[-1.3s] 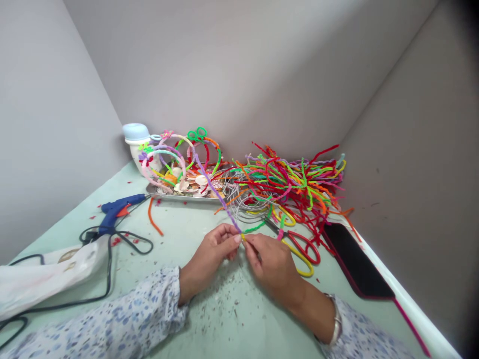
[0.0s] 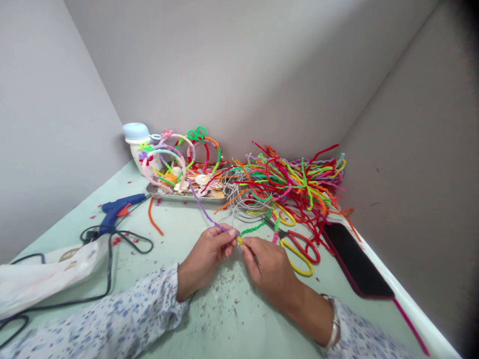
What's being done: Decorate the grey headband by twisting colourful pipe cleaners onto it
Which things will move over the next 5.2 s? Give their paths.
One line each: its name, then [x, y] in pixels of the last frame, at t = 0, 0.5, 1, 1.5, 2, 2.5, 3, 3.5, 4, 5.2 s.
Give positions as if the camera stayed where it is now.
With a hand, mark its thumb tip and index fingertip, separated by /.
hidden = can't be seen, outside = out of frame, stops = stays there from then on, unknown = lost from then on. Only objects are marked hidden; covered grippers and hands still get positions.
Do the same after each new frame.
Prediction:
purple pipe cleaner: [206, 213] [210, 216] [213, 218] [213, 218] [213, 218] [215, 217] [218, 217] [219, 215] [219, 213] [229, 207]
left hand: [237, 230]/[236, 235] [239, 233]/[238, 234] [241, 234]/[242, 236] [240, 235]/[239, 237] [240, 236]/[240, 238] [240, 238]/[242, 236] [241, 238]/[246, 236] [242, 241]/[245, 241] [243, 242]/[245, 242] [242, 239]/[240, 247]
right hand: [246, 249]/[239, 247] [247, 249]/[242, 247] [250, 250]/[245, 252] [248, 251]/[245, 251] [248, 245]/[246, 236] [249, 247]/[247, 241] [250, 250]/[249, 241] [249, 252]/[246, 245] [250, 254]/[245, 246] [250, 251]/[242, 244]

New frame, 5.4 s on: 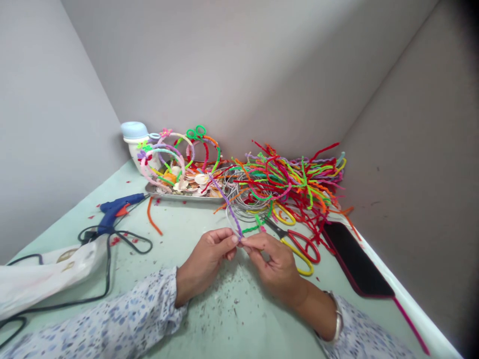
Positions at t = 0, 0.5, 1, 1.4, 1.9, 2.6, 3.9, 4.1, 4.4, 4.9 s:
grey headband partly wrapped in green, pink and yellow: [243, 238] [244, 238] [245, 240] [243, 241] [243, 242] [248, 253] [249, 249] stops
purple pipe cleaner: [228, 204] [228, 205] [227, 205] [226, 203] [226, 203] [229, 207] [252, 211] [258, 212] [256, 219] [256, 220]
left hand: [241, 237]/[238, 248] [239, 240]/[240, 245] [240, 238]/[238, 246] [239, 237]/[237, 246] [240, 237]/[236, 248] [244, 246]/[237, 255] [248, 247]/[243, 254] [246, 245]/[244, 249] stops
right hand: [251, 249]/[241, 243] [250, 248]/[241, 240] [248, 246]/[245, 236] [247, 245]/[242, 240] [245, 246]/[241, 242] [253, 238]/[249, 228] [256, 249]/[254, 231] [257, 258]/[259, 235] [257, 256]/[264, 228] [266, 254]/[261, 245]

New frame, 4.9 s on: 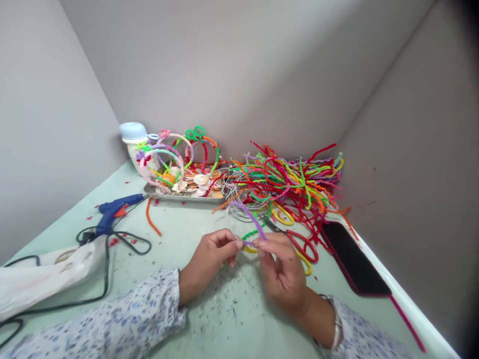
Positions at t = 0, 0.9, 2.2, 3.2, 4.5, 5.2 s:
grey headband partly wrapped in green, pink and yellow: [248, 249] [244, 241] [243, 239] [248, 237] [250, 241] [257, 241]
purple pipe cleaner: [255, 220] [248, 204] [241, 205] [248, 203] [217, 209] [199, 250]
left hand: [245, 243]/[239, 250] [238, 233]/[236, 245] [239, 235]/[240, 239] [239, 234]/[238, 245] [244, 240]/[246, 242] [241, 243]/[251, 240]
right hand: [264, 255]/[260, 246] [248, 245]/[246, 246] [250, 243]/[243, 241] [255, 238]/[251, 236] [256, 243]/[255, 241] [259, 246]/[259, 240]

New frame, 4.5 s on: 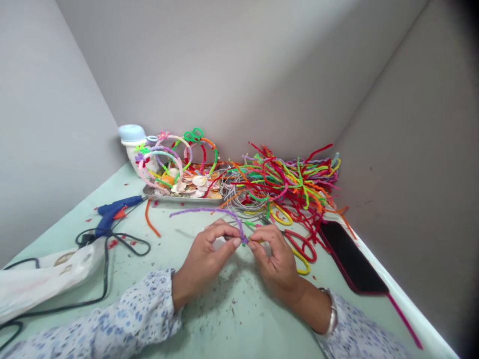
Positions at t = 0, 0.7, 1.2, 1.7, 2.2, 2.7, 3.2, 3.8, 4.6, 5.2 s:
grey headband partly wrapped in green, pink and yellow: [247, 240] [254, 240] [247, 227] [243, 223] [240, 223] [241, 237] [241, 238] [242, 239] [241, 241] [241, 243]
purple pipe cleaner: [215, 209] [197, 249] [188, 224] [191, 226] [189, 233] [195, 234] [196, 239] [194, 245] [189, 263] [193, 263]
left hand: [241, 239]/[243, 241] [238, 242]/[247, 239] [233, 226]/[238, 225] [230, 222]/[232, 222] [229, 221]/[230, 223] [234, 234]/[237, 239] [233, 237]/[237, 239] [232, 240]/[238, 240] [236, 240]/[238, 242] [241, 237]/[234, 245]
right hand: [253, 243]/[251, 240] [256, 245]/[256, 239] [265, 240]/[257, 237] [262, 239]/[254, 248] [255, 232]/[247, 224] [243, 238]/[240, 237] [244, 238]/[238, 238] [244, 237]/[240, 241] [245, 238]/[239, 241] [242, 243]/[240, 247]

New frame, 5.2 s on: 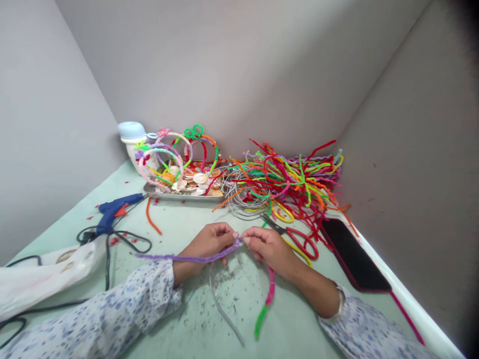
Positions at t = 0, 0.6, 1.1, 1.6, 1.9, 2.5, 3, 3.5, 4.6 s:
grey headband partly wrapped in green, pink and yellow: [242, 239] [242, 239] [242, 239] [242, 239] [242, 239] [242, 239] [242, 239] [242, 238] [252, 229]
purple pipe cleaner: [195, 259] [194, 278] [194, 283] [196, 284] [201, 292] [203, 293] [206, 291] [208, 294] [223, 268]
left hand: [243, 234]/[236, 241] [241, 236]/[235, 241] [239, 238]/[235, 241] [238, 241]/[237, 242] [236, 241]/[235, 243] [235, 243]/[234, 244] [235, 242]/[235, 244] [235, 242]/[234, 243] [241, 239]/[243, 230]
right hand: [244, 239]/[242, 244] [244, 237]/[241, 243] [244, 238]/[240, 242] [244, 237]/[240, 241] [244, 238]/[241, 242] [243, 238]/[240, 242] [243, 238]/[239, 242] [243, 237]/[240, 241] [255, 228]/[251, 229]

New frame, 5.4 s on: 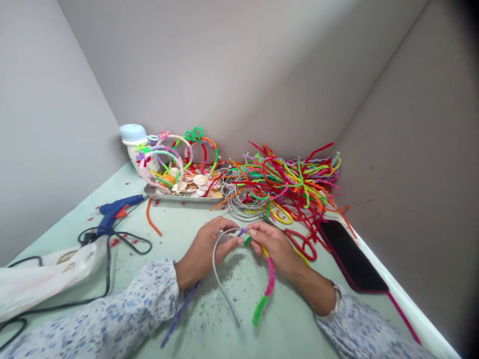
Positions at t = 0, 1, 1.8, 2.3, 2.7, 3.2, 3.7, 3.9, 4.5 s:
grey headband partly wrapped in green, pink and yellow: [245, 231] [244, 239] [246, 242] [248, 246] [251, 253] [251, 241] [268, 212] [259, 218] [243, 233]
purple pipe cleaner: [195, 289] [191, 298] [191, 299] [189, 303] [187, 306] [190, 296] [229, 204] [210, 200] [194, 225]
left hand: [242, 239]/[241, 231] [236, 243]/[236, 245] [236, 243]/[240, 246] [236, 245]/[240, 252] [240, 252]/[244, 257] [240, 244]/[241, 237] [234, 235]/[238, 234] [244, 244]/[247, 242] [239, 235]/[238, 235]
right hand: [250, 231]/[246, 234] [246, 238]/[244, 243] [249, 240]/[247, 244] [250, 243]/[249, 248] [253, 250]/[251, 253] [253, 238]/[252, 242] [272, 214]/[268, 215] [264, 222]/[260, 221] [245, 238]/[244, 237]

